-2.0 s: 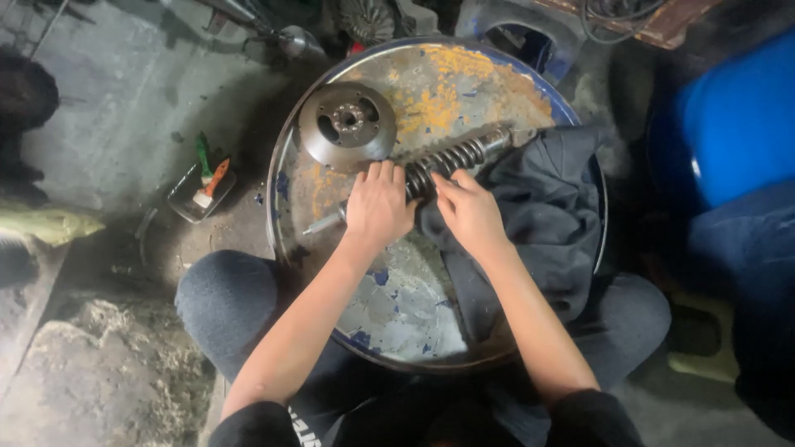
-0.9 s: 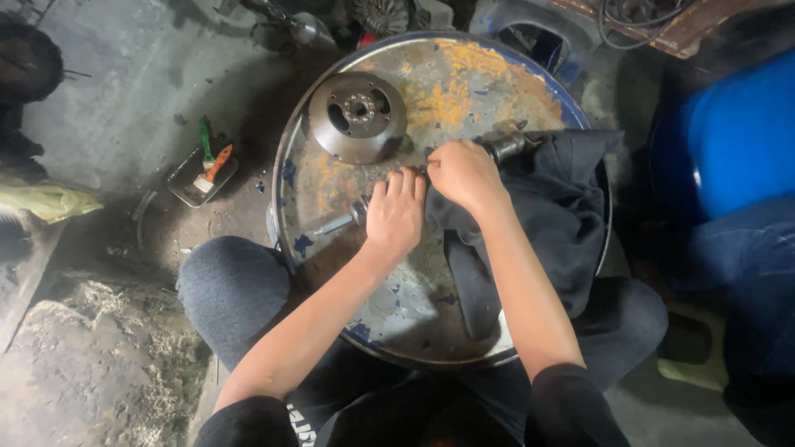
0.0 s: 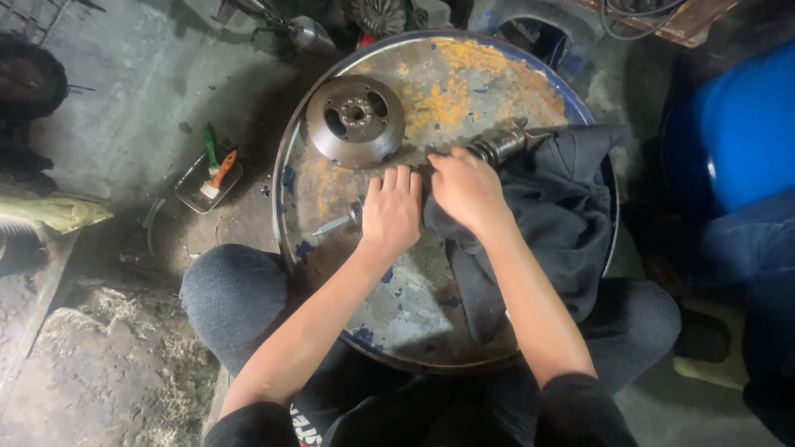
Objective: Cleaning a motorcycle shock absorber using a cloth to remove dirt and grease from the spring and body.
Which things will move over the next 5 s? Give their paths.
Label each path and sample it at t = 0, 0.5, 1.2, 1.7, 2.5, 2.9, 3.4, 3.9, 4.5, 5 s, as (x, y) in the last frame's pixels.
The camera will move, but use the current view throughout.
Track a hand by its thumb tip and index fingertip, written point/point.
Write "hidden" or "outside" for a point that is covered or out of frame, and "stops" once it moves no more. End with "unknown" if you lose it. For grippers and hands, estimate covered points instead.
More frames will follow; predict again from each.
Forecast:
right hand: (437, 171)/(429, 162) (454, 195)/(438, 167) (441, 171)/(431, 161) (455, 171)/(442, 155) (452, 187)/(443, 159) (451, 175)/(441, 149) (453, 173)/(447, 143) (448, 176)/(453, 133) (448, 178)/(451, 139) (451, 173)/(457, 157)

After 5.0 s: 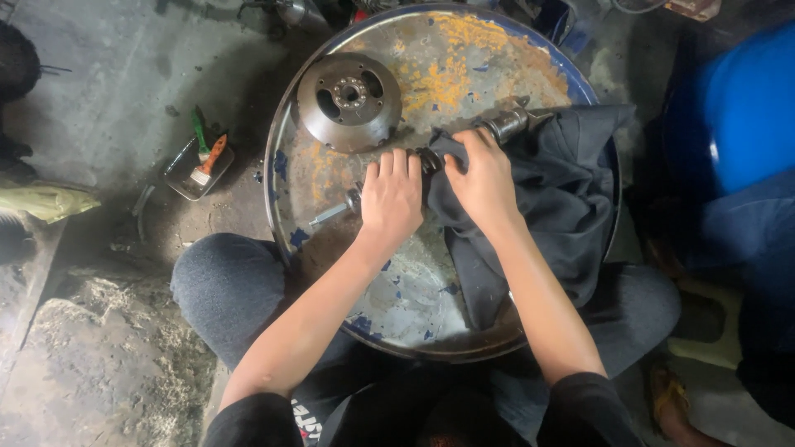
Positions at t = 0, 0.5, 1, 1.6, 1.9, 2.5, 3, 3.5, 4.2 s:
right hand: (449, 156)/(455, 139) (457, 153)/(459, 137) (444, 162)/(443, 151) (445, 152)/(457, 137) (448, 160)/(456, 151) (446, 160)/(450, 142) (446, 156)/(457, 150) (434, 158)/(452, 137) (446, 153)/(455, 145)

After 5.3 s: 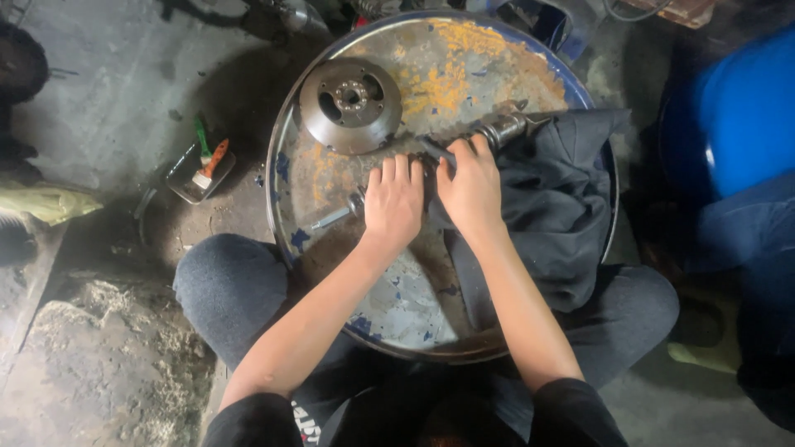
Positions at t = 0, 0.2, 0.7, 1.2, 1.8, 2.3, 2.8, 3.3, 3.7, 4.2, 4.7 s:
right hand: (446, 162)/(451, 155) (442, 155)/(451, 151) (449, 162)/(454, 158) (436, 157)/(449, 151) (434, 147)/(442, 141) (436, 147)/(442, 141) (444, 178)/(465, 160) (451, 167)/(456, 161) (448, 165)/(456, 158) (448, 165)/(452, 161) (441, 179)/(449, 163)

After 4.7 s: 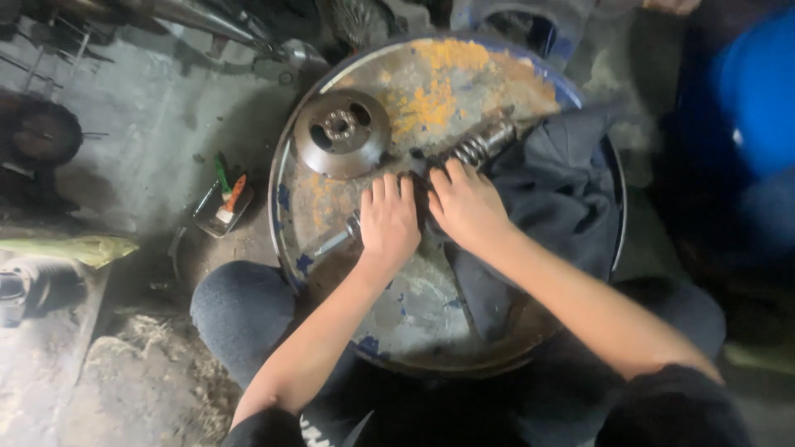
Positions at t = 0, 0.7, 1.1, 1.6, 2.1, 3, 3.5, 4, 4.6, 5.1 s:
coil-spring shock absorber: (416, 184) (411, 189) (412, 193) (409, 200) (411, 185) stops
dark grey cloth: (540, 214) (522, 245) (508, 252) (514, 242) (534, 212) (535, 208) (533, 205) (536, 207) stops
right hand: (431, 195)/(437, 178) (417, 169)/(417, 142) (412, 200)/(409, 174) (434, 219)/(436, 188) (434, 185)/(442, 169) (428, 170)/(432, 166) (437, 197)/(424, 163) (439, 190)/(424, 163) (435, 210)/(422, 176) (435, 210)/(426, 181)

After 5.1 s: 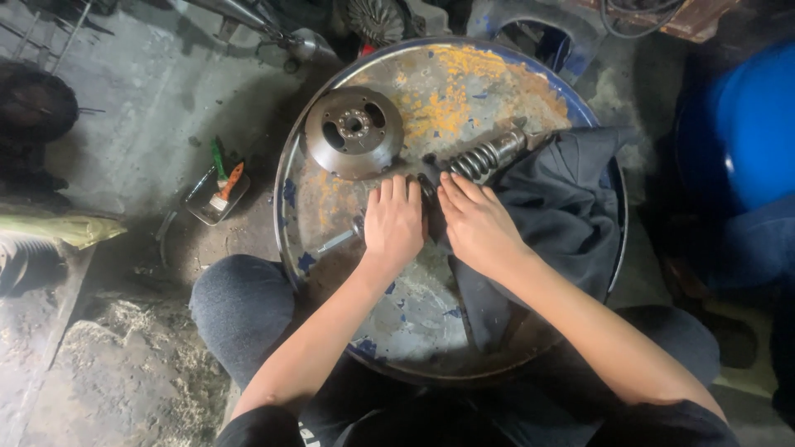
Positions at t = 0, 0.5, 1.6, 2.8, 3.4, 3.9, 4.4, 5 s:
left hand: (416, 220)/(410, 191) (419, 220)/(410, 187) (413, 215)/(409, 184) (419, 238)/(414, 184) (413, 216)/(408, 172) (413, 216)/(410, 172) (421, 211)/(411, 169) (423, 211)/(411, 173)
right hand: (446, 219)/(439, 189) (450, 225)/(438, 190) (450, 223)/(435, 180) (446, 228)/(437, 187) (440, 218)/(434, 176) (442, 214)/(434, 173) (438, 212)/(430, 168) (436, 210)/(429, 169)

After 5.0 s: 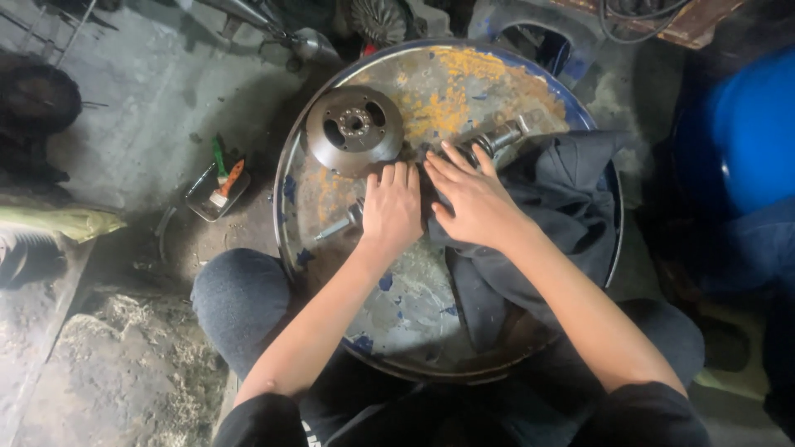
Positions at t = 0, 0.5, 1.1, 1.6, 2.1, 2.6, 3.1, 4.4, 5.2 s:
dark grey cloth: (547, 223) (543, 228) (539, 225) (540, 225) (539, 227) (540, 227) (540, 228) (533, 229) (530, 228)
right hand: (434, 207)/(428, 166) (428, 200)/(432, 170) (440, 167)/(440, 166) (439, 164)/(441, 161) (437, 166)/(436, 163) (452, 195)/(438, 165) (452, 200)/(432, 162) (458, 225)/(474, 183) (465, 212)/(477, 187)

